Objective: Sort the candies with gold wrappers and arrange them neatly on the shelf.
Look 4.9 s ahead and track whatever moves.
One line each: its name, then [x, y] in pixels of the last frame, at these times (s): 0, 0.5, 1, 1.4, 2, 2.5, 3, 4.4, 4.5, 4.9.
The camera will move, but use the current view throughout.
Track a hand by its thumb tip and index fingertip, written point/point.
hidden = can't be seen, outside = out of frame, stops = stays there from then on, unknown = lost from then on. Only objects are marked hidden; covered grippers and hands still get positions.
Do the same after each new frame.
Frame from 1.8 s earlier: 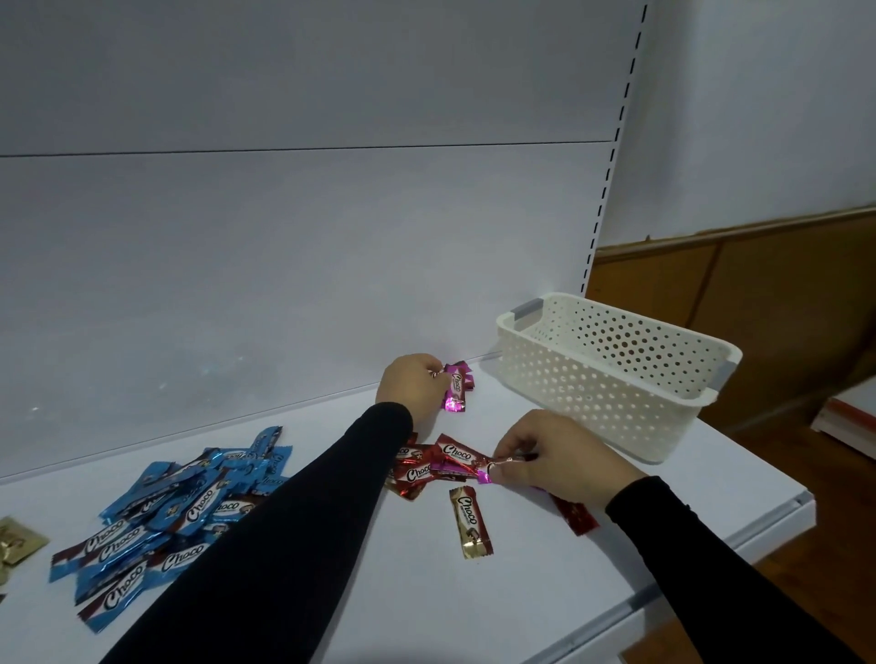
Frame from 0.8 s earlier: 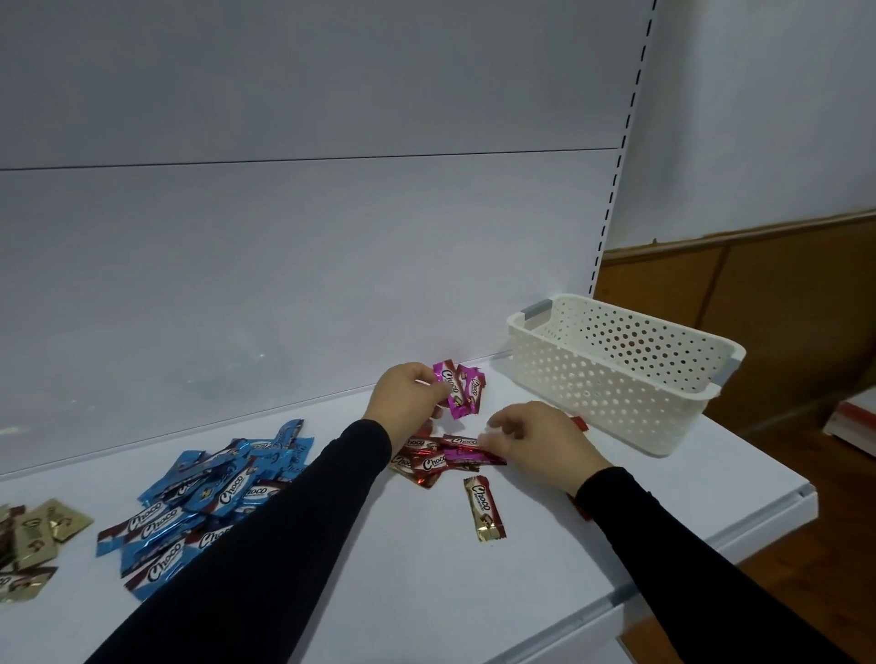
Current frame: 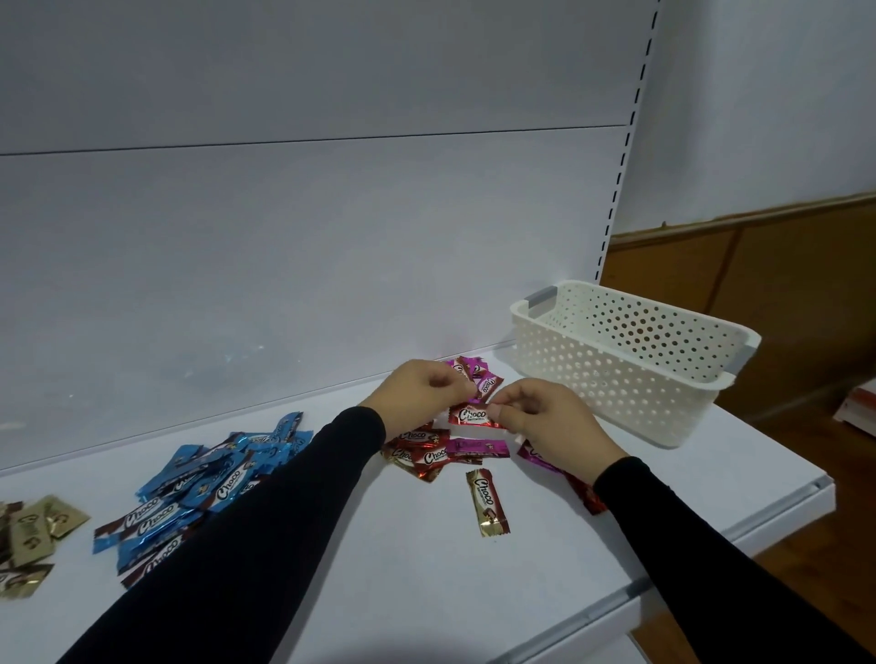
gold Choco candy: hidden hidden hidden hidden [470, 455] [470, 455] hidden [454, 450] [454, 455] [476, 430]
pink Choco candy: [476, 448] [481, 446] [542, 401] [552, 409] [486, 379] [484, 371] [484, 371] hidden hidden hidden
pink Choco candy: [535, 456] [535, 456] [535, 456] [539, 452] [438, 372] [456, 374] [456, 374] hidden hidden hidden
red Choco candy: [474, 415] [435, 432] [399, 423] [399, 423] hidden hidden hidden hidden hidden hidden
red Choco candy: hidden hidden hidden hidden [435, 463] [435, 463] [440, 465] [476, 491] stops
red Choco candy: hidden hidden hidden hidden hidden hidden [405, 419] [415, 425] [405, 420] [423, 438]
left hand: [475, 382]/[473, 396] [429, 411]/[429, 419] [498, 430]/[497, 427] [535, 458]/[527, 442] [425, 383]/[426, 377] [420, 383]/[430, 379] [407, 433]/[410, 426] [401, 421]/[410, 421] [390, 417]/[400, 415] [403, 426]/[417, 417]
right hand: [487, 408]/[490, 409] [476, 448]/[489, 444] [557, 405]/[556, 406] [563, 415]/[564, 416] [500, 381]/[499, 380] [472, 405]/[475, 398] [450, 473]/[466, 458] [454, 453]/[458, 438] [455, 458]/[463, 447] [482, 430]/[489, 427]

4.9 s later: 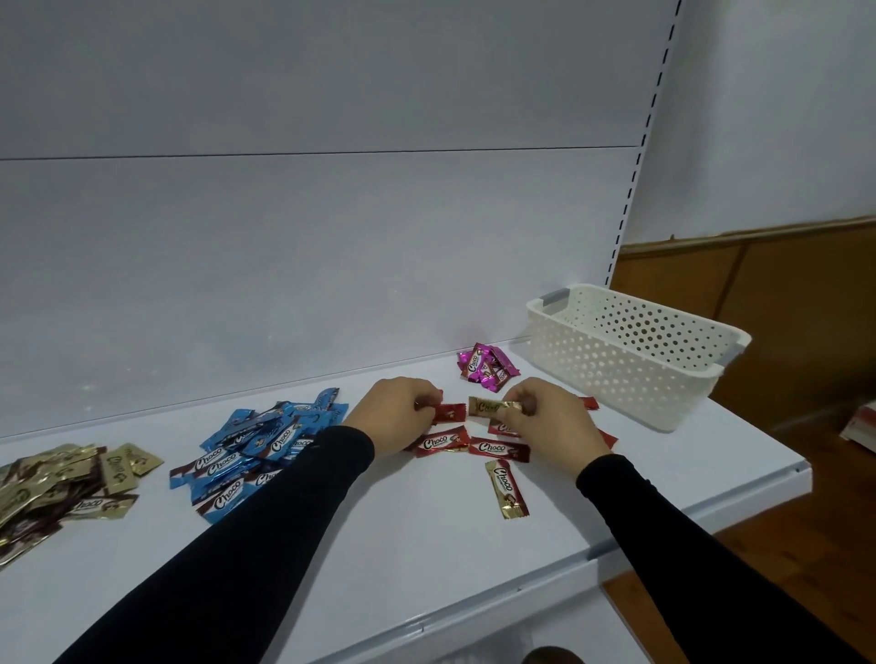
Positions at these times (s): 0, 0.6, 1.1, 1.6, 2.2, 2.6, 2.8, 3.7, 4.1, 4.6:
gold and brown Choco candy: [506, 489] [506, 489] [506, 489] [506, 482] [505, 475] [505, 470] [492, 469] [321, 448] [184, 468] [121, 486]
gold Choco candy: [493, 408] [523, 427] [519, 456] [465, 496] [464, 498] [430, 477] [414, 495] [221, 454] outside outside
gold and brown Choco candy: [439, 438] [439, 438] [451, 457] [411, 491] [410, 501] [409, 508] [410, 513] [217, 471] outside outside
red Choco candy: [446, 412] [433, 399] stops
left hand: [430, 401]/[441, 395] [439, 410]/[434, 408] [438, 449]/[432, 470] [400, 481]/[419, 477] [440, 491]/[443, 463] [412, 482]/[409, 485] [398, 499]/[392, 493] [225, 476]/[223, 466] outside outside
right hand: [499, 407]/[505, 405] [529, 433]/[535, 431] [528, 459]/[537, 461] [483, 516]/[472, 513] [475, 504]/[476, 503] [489, 490]/[516, 473] [495, 485]/[499, 481] [332, 474]/[326, 458] [167, 478]/[152, 470] [52, 517]/[46, 505]

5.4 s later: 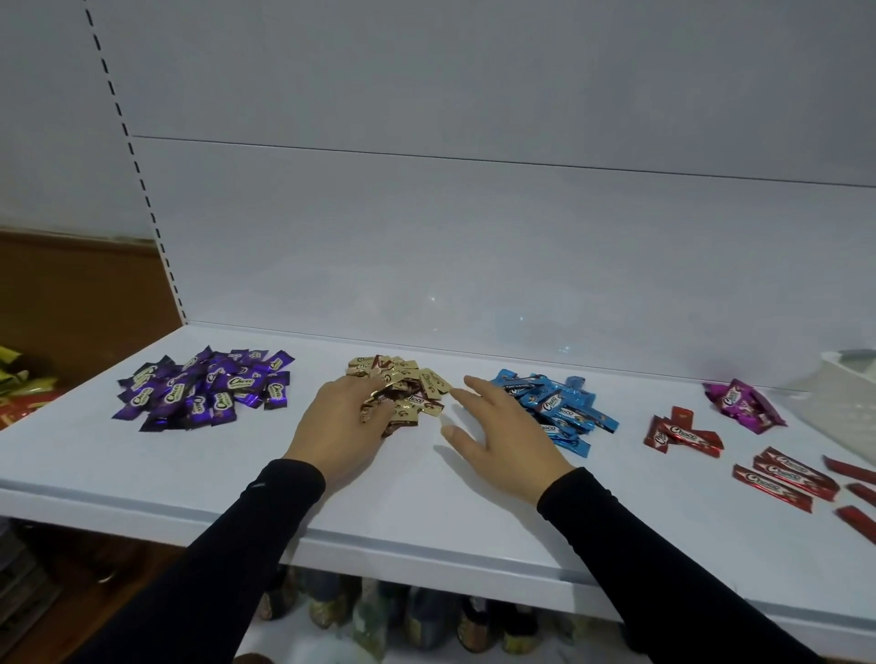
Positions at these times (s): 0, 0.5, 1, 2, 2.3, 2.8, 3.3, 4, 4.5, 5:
red Choco candy: [772, 487] [772, 487] [772, 487] [792, 512] [802, 519] [776, 497] [778, 509] [775, 513] [775, 513] hidden
red Choco candy: [682, 419] [682, 419] [688, 416] [759, 451] [764, 462] [771, 460] [758, 458] [746, 458] [746, 458] hidden
red Choco candy: [850, 470] [850, 470] [850, 470] [793, 470] hidden hidden hidden hidden hidden hidden
left hand: [389, 399]/[384, 379] [555, 429]/[542, 398] [745, 459]/[711, 415] [820, 509]/[787, 472] [790, 493]/[782, 463] [792, 502]/[758, 488] [737, 441]/[738, 433] [694, 422]/[728, 393] [693, 405]/[704, 393] [620, 411]/[564, 371]
right hand: [445, 423]/[450, 382] [617, 452]/[620, 415] [854, 509]/[858, 489] [819, 488]/[808, 486] [827, 484]/[818, 453] [808, 507]/[786, 460] [802, 476]/[789, 463] [789, 423]/[772, 414] [781, 430]/[775, 407] [704, 456]/[701, 395]

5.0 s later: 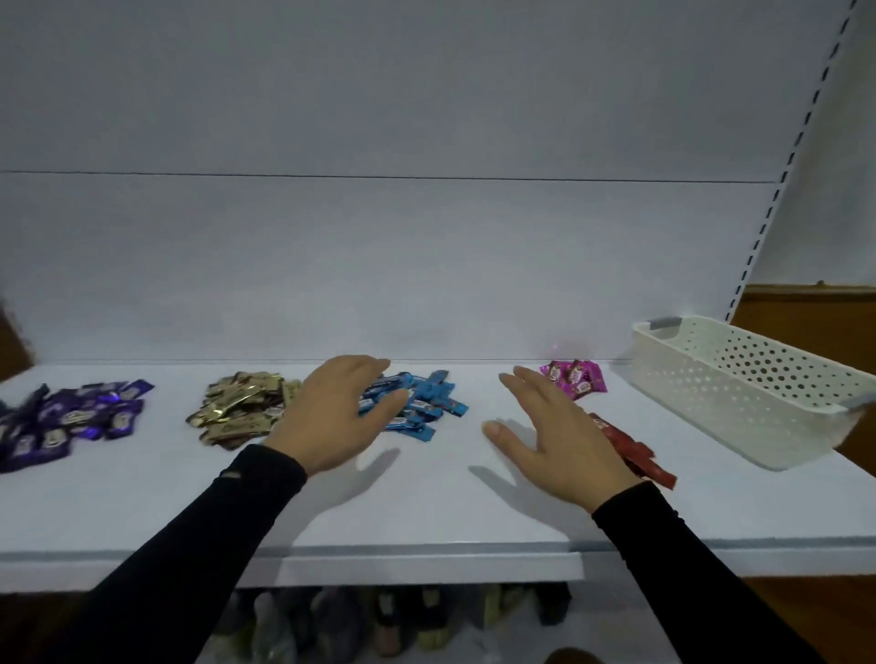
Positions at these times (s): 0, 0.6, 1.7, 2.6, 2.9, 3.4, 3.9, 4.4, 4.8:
bunch of purple Choco candies: [68, 415] [68, 415] [89, 421] [142, 418] [116, 419] [134, 418] [135, 413] [140, 400] [145, 393]
left hand: [408, 392]/[386, 364] [79, 422]/[78, 411] [16, 422]/[42, 397] [100, 420]/[121, 390] [53, 408]/[74, 387] [78, 412]/[101, 396] [80, 412]/[107, 393] [99, 401]/[102, 391] [100, 378]/[115, 373]
right hand: [487, 422]/[500, 370] [152, 416]/[188, 379] [45, 418]/[80, 398] [88, 416]/[144, 400] [82, 405]/[118, 378] [80, 411]/[107, 385] [72, 426]/[113, 389] [90, 410]/[99, 372] [98, 377]/[106, 357]

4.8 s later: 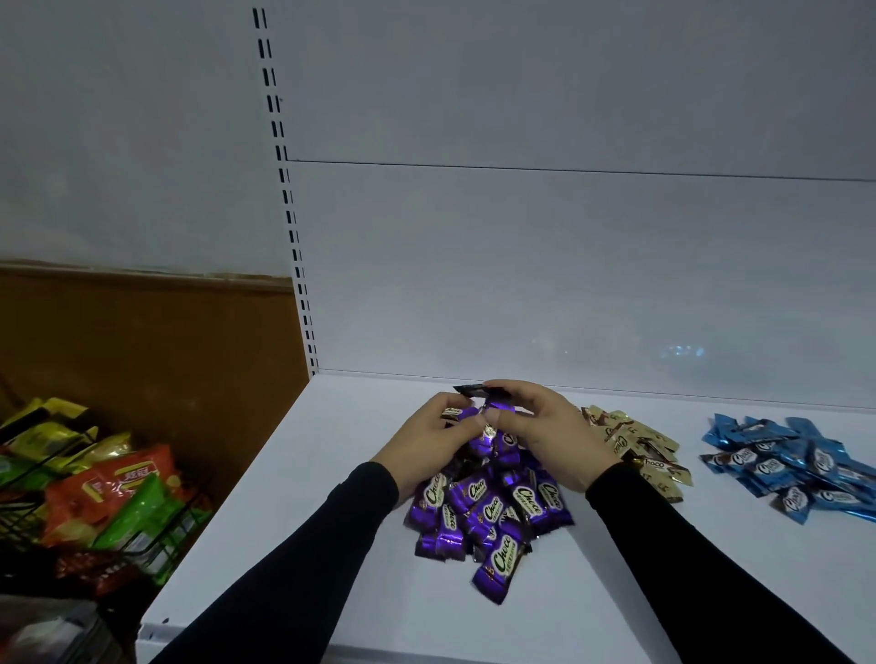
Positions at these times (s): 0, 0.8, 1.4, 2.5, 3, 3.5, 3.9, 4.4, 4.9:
bunch of purple Choco candies: [482, 424] [461, 398] [339, 387] [274, 387] [293, 390] [325, 405] [329, 417] [295, 411] [283, 409]
purple Choco candy: [482, 392] [517, 377] [436, 380] [347, 378] stops
purple Choco candy: hidden hidden hidden hidden hidden [333, 386] [334, 392] [352, 397] [346, 405]
left hand: [487, 414]/[479, 404] [477, 404]/[469, 390] [349, 370]/[337, 362] [279, 369]/[261, 367] [299, 370]/[286, 367] [341, 392]/[332, 377] [346, 415]/[343, 390] [310, 396]/[297, 387] [297, 393]/[277, 386]
right hand: [485, 413]/[481, 387] [532, 367]/[528, 363] [445, 387]/[446, 373] [349, 398]/[368, 406] [345, 396]/[357, 385] [345, 377]/[342, 384] [336, 389]/[338, 404] [361, 394]/[375, 410] [344, 424]/[360, 424]

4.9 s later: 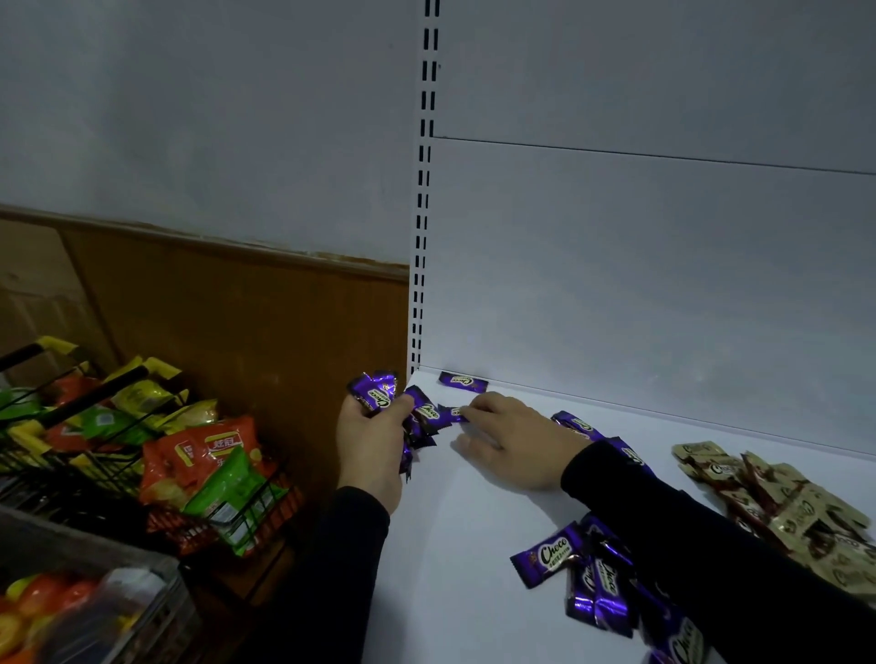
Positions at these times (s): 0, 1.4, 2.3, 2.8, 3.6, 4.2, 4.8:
bunch of purple Choco candies: [396, 409] [415, 413] [390, 409] [386, 409] [420, 415] [429, 422] [383, 411]
purple Choco candy: [463, 413] [458, 393] stops
purple Choco candy: hidden [446, 413] [457, 429] [446, 408] [456, 406] stops
purple Choco candy: hidden hidden hidden hidden hidden [459, 416] [453, 434]
left hand: [412, 394]/[390, 383] [437, 403]/[428, 382] [407, 392]/[387, 380] [404, 391]/[379, 380] [446, 403]/[434, 386] [451, 410]/[444, 394] [394, 393]/[377, 385]
right hand: [460, 435]/[470, 434] [442, 419]/[449, 403] [457, 441]/[456, 430] [444, 438]/[454, 418] [470, 394]/[468, 413] [477, 403]/[478, 408] [466, 425]/[474, 437]

